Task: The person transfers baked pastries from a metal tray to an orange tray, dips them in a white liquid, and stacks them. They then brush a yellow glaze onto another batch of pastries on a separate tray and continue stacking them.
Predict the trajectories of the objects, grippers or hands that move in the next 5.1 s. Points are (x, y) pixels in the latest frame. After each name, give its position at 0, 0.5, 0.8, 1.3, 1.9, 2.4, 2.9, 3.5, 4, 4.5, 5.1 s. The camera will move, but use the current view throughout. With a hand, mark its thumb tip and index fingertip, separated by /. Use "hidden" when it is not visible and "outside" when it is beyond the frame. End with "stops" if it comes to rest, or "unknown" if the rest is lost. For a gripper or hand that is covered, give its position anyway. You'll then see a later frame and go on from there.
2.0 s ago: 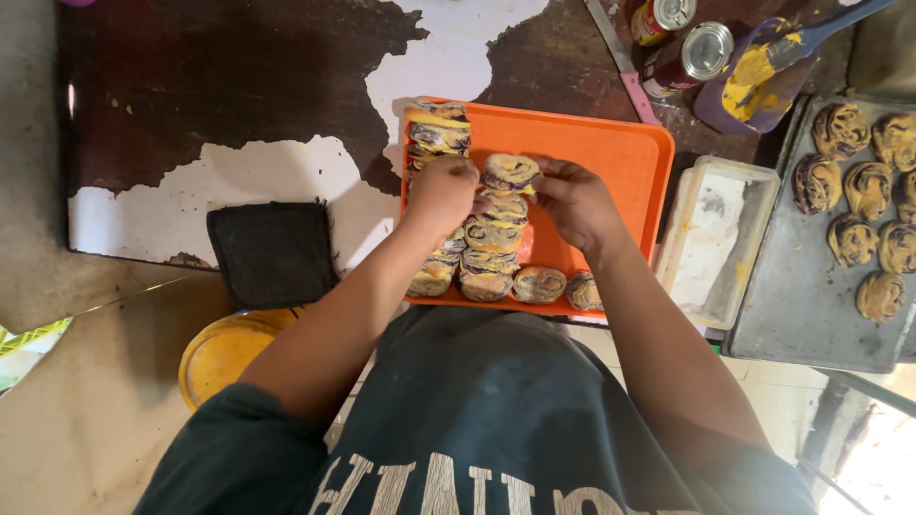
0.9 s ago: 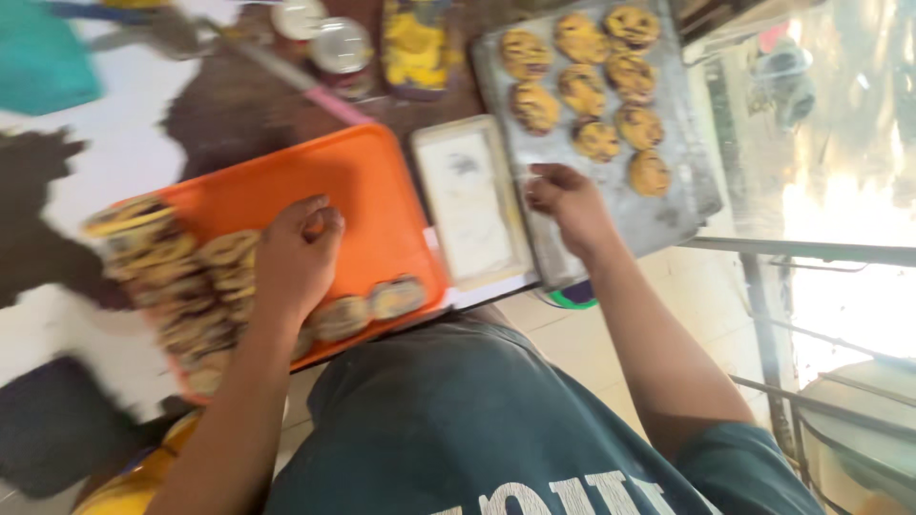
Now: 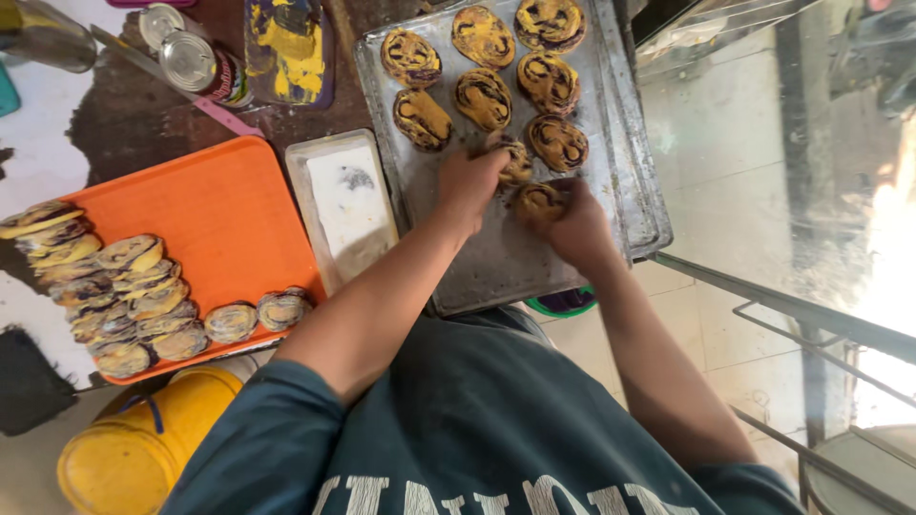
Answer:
yellow and purple swirl pastry: (511, 162) (324, 204) (358, 207) (389, 181) (365, 179) (349, 201) (131, 262) (157, 219) (172, 226) (166, 233) (153, 217)
yellow and purple swirl pastry: (540, 203) (413, 255) (370, 241) (367, 232) (364, 221) (336, 202) (177, 225) (129, 252) hidden hidden hidden
left hand: (501, 154)/(496, 153) (319, 214)/(307, 202) (331, 212)/(333, 205) (358, 202)/(364, 200) (327, 191)/(330, 190) (295, 215)/(309, 213) (36, 311)/(64, 292) (54, 271)/(67, 254) (67, 301)/(65, 278) (60, 298)/(36, 275) (267, 223)/(242, 185)
right hand: (526, 216)/(555, 186) (423, 262)/(416, 228) (358, 273)/(346, 253) (351, 267)/(353, 249) (355, 246)/(360, 236) (335, 218)/(338, 209) (168, 239)/(169, 207) (84, 245)/(94, 222) (99, 259)/(112, 230) (90, 262)/(102, 231) (469, 189)/(484, 173)

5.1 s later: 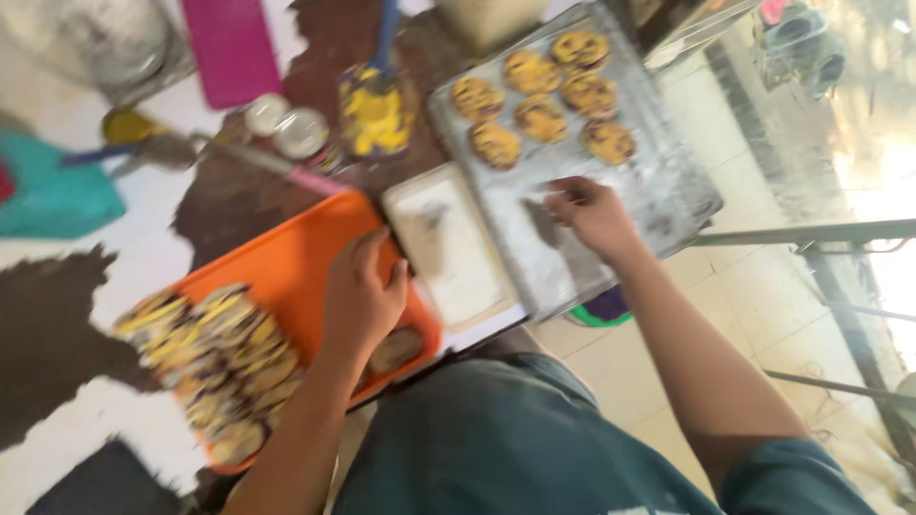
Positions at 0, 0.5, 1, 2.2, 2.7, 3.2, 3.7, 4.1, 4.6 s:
yellow and purple swirl pastry: (495, 143) (502, 138) (494, 148) (460, 225) (418, 251) (227, 359) (138, 366) (171, 322) (203, 307)
yellow and purple swirl pastry: (608, 140) (606, 137) (610, 168) (464, 276) (435, 259) (278, 304) (207, 318) (196, 334) hidden
left hand: (403, 258)/(384, 226) (493, 146)/(470, 147) (491, 158)/(470, 148) (450, 241)/(454, 239) (419, 270)/(419, 265) (206, 391)/(208, 380) (90, 406)/(104, 387) (116, 351)/(132, 337) (151, 341)/(143, 330)
right hand: (551, 202)/(554, 190) (609, 155)/(629, 117) (618, 175)/(612, 150) (458, 299)/(462, 286) (438, 273)/(451, 263) (283, 308)/(275, 272) (209, 317)/(223, 296) (196, 340)/(198, 316) (199, 325)/(196, 299)

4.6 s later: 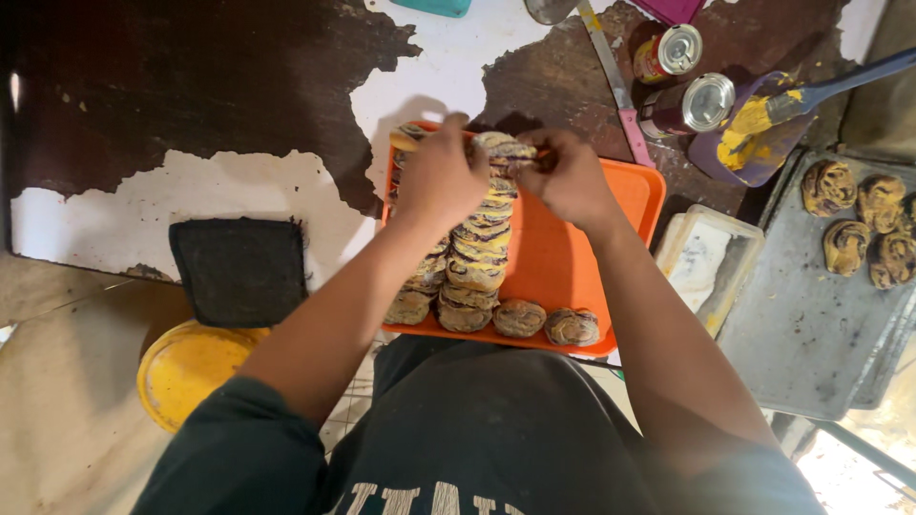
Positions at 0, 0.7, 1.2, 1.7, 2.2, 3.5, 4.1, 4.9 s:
yellow and purple swirl pastry: (501, 147) (483, 160) (486, 130) stops
yellow and purple swirl pastry: (846, 246) (846, 246) (846, 246) (846, 246) (846, 246) (792, 267) (712, 261) (724, 253)
yellow and purple swirl pastry: (893, 259) (893, 259) (893, 259) (893, 259) (893, 259) (838, 322) (804, 315) (761, 307)
left hand: (478, 151)/(465, 131) (464, 209)/(459, 184) (485, 292)/(491, 275) (487, 286)/(488, 259) (636, 286)/(644, 256) (792, 257)/(784, 245) (705, 263)/(704, 259) (717, 246)/(710, 250)
right hand: (515, 171)/(522, 141) (497, 177)/(509, 155) (504, 182)/(513, 182) (516, 199)/(515, 197) (799, 288)/(787, 279) (862, 348)/(844, 307) (681, 326)/(671, 302) (746, 315)/(757, 307)

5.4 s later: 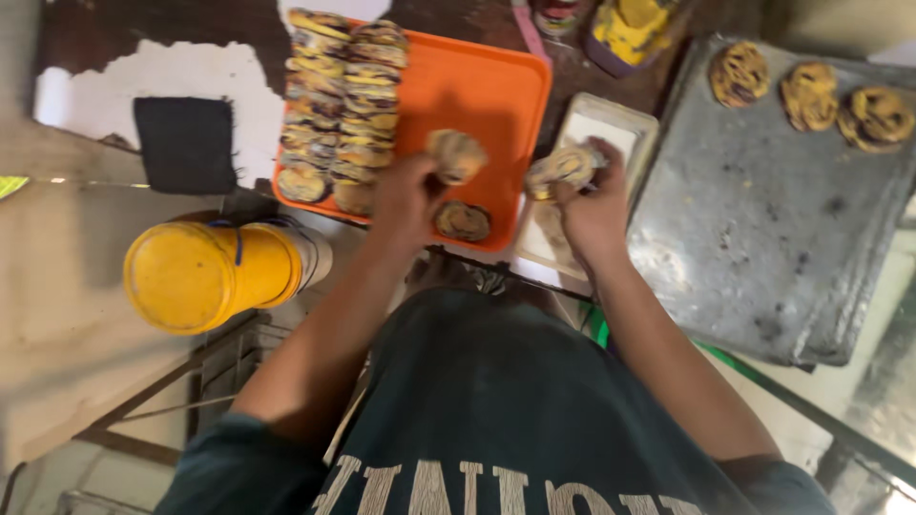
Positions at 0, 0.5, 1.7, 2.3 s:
yellow and purple swirl pastry: (455, 156) (370, 145) hidden (483, 147)
yellow and purple swirl pastry: (563, 170) (422, 186) hidden (477, 171)
left hand: (429, 160)/(434, 163) (333, 145)/(340, 144) (524, 147)/(524, 116) (784, 110)/(809, 81)
right hand: (555, 189)/(581, 152) (436, 187)/(451, 177) (667, 170)/(677, 160) (810, 125)/(859, 73)

